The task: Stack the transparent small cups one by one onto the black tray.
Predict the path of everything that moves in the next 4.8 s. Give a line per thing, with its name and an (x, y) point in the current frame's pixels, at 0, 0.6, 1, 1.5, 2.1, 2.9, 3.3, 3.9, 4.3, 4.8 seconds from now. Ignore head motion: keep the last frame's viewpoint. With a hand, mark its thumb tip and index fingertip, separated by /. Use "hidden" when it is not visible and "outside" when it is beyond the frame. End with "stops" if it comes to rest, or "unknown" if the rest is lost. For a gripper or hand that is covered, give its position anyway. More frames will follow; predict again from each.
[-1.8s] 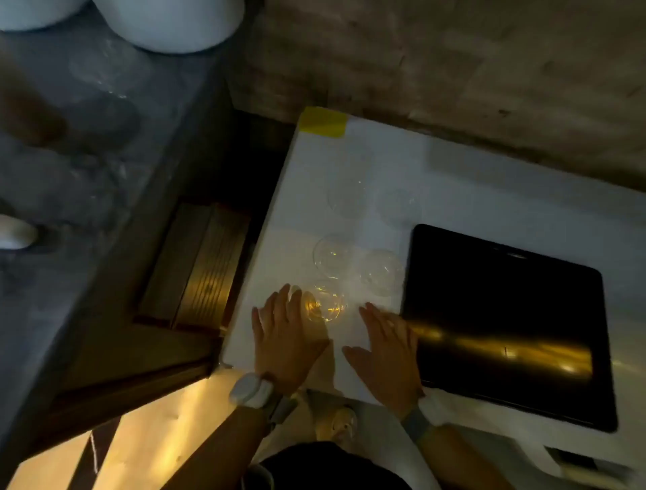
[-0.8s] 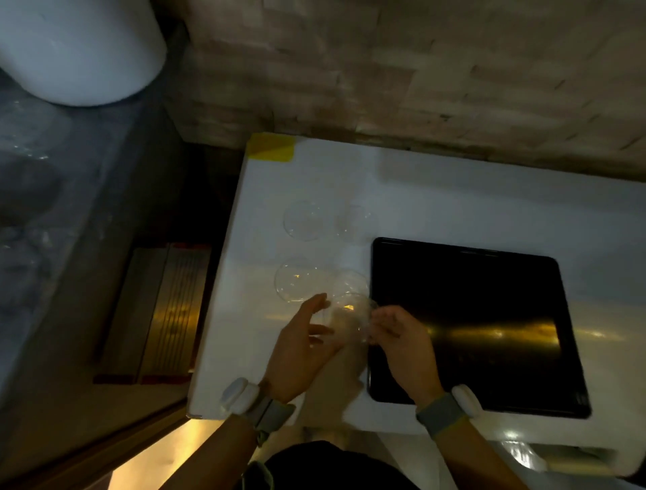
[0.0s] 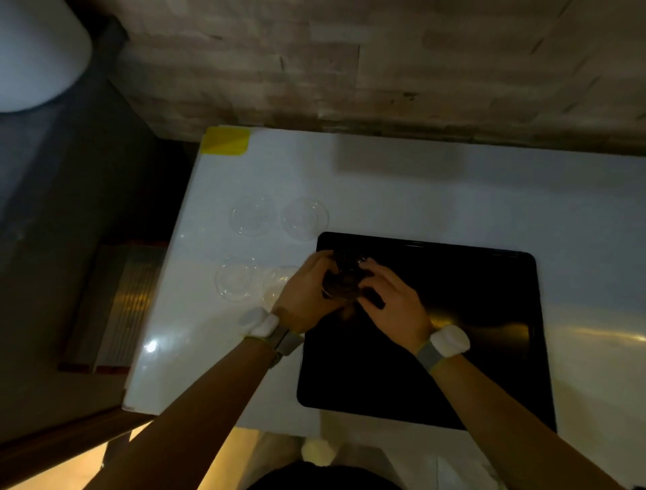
small transparent plastic cup: (345, 278) (342, 260) (342, 260) (342, 260) (342, 260) hidden hidden hidden hidden hidden
small transparent plastic cup: (280, 287) (280, 287) (280, 287) (279, 291) (282, 300) (340, 272) (344, 265) stops
left hand: (355, 301)/(340, 274) (336, 284)/(326, 260) (283, 314)/(274, 291) (274, 327)/(264, 298) (269, 325)/(264, 296) (330, 292)/(325, 263) (334, 283)/(328, 255) (333, 282)/(327, 254) (327, 286)/(327, 255) (273, 294)/(264, 263)
right hand: (360, 296)/(360, 287) (352, 284)/(352, 267) (333, 294)/(336, 265) (279, 319)/(291, 273) (274, 322)/(282, 293) (343, 295)/(350, 263) (344, 290)/(353, 259) (340, 290)/(346, 262) (338, 285)/(357, 256) (298, 295)/(319, 253)

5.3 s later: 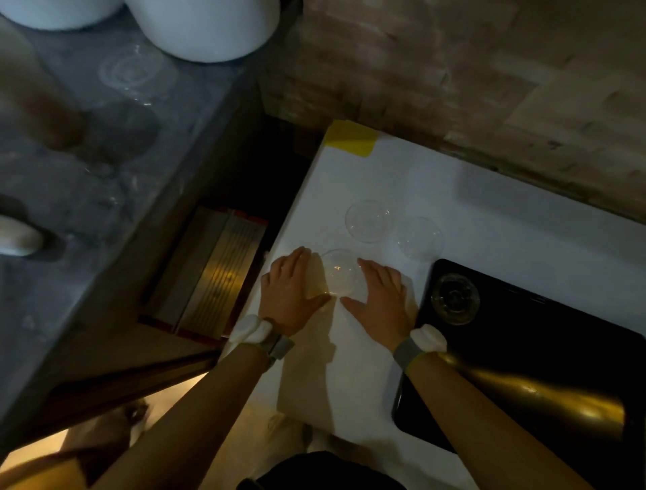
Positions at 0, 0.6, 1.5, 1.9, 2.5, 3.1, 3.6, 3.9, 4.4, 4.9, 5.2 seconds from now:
small transparent plastic cup: (339, 272) (345, 274) (440, 318) (463, 321) (458, 301) (457, 298) stops
small transparent plastic cup: (367, 221) (367, 221) (367, 221) (367, 221) (367, 221) (367, 221) (367, 221) (367, 221) (367, 221) (376, 224) (410, 237)
left hand: (332, 296)/(308, 251) (336, 296)/(324, 254) (441, 351)/(438, 292) (463, 350)/(462, 300) (461, 325)/(455, 286) (451, 316)/(448, 281) (445, 303)/(433, 264) (378, 263)/(354, 226) (367, 237)/(344, 199) (358, 237)/(359, 219) (385, 239)/(394, 236)
right hand: (341, 296)/(362, 258) (351, 291)/(364, 271) (446, 339)/(457, 307) (466, 348)/(482, 312) (459, 328)/(476, 303) (456, 323)/(467, 302) (456, 314)/(475, 290) (416, 278)/(429, 250) (373, 242)/(386, 213) (386, 235)/(395, 215) (442, 225)/(426, 230)

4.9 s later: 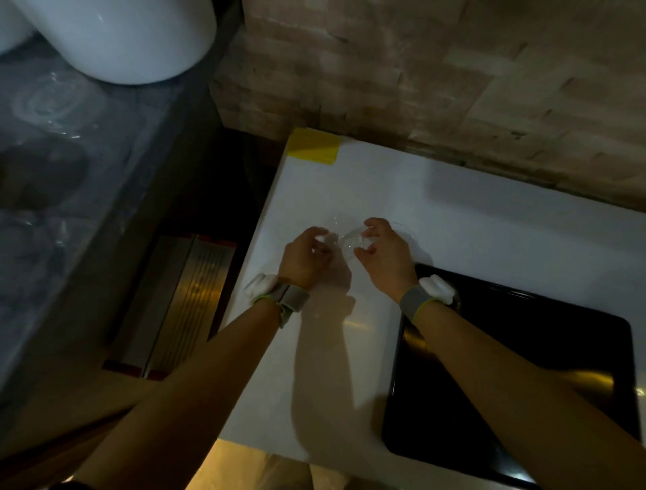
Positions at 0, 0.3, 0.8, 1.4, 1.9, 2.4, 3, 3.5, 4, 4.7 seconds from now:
small transparent plastic cup: (345, 236) (378, 249) (447, 304) (442, 307) (435, 306) (437, 303) (435, 303) (435, 303) (435, 303) hidden
small transparent plastic cup: (398, 245) (398, 245) (398, 245) (398, 245) (398, 245) (398, 245) (398, 245) (398, 245) (397, 248) (458, 276)
left hand: (328, 253)/(327, 233) (354, 253)/(363, 250) (433, 306)/(439, 288) (444, 339)/(445, 288) (437, 329)/(434, 284) (427, 321)/(426, 280) (419, 324)/(420, 287) (396, 262)/(371, 219) (396, 274)/(374, 223) (463, 304)/(445, 245)
right hand: (357, 247)/(364, 225) (409, 234)/(394, 240) (471, 314)/(464, 302) (449, 339)/(462, 308) (441, 335)/(453, 306) (435, 332)/(450, 297) (430, 330)/(447, 297) (410, 243)/(416, 242) (416, 244)/(412, 241) (466, 308)/(479, 263)

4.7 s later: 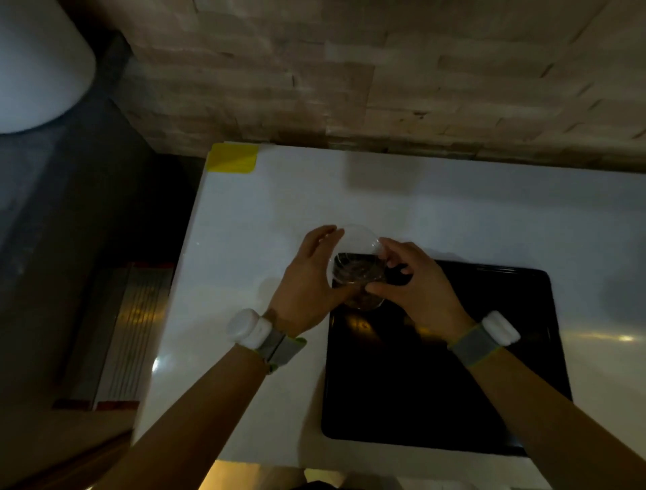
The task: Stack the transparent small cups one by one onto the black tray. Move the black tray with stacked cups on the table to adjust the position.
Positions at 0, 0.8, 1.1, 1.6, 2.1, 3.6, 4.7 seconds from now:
small transparent plastic cup: (356, 257) (363, 285) (364, 284) (361, 285) (361, 285) (318, 294) outside
black rectangular tray: (446, 354) (446, 354) (446, 354) (446, 354) (438, 352) (437, 436) outside
left hand: (362, 283)/(340, 229) (362, 313)/(351, 265) (359, 317)/(351, 263) (334, 356)/(322, 329) (332, 361)/(329, 345) (257, 416)/(255, 405) outside
right hand: (368, 286)/(378, 241) (371, 306)/(384, 275) (370, 304)/(389, 271) (472, 336)/(485, 316) (542, 373)/(557, 353) outside outside

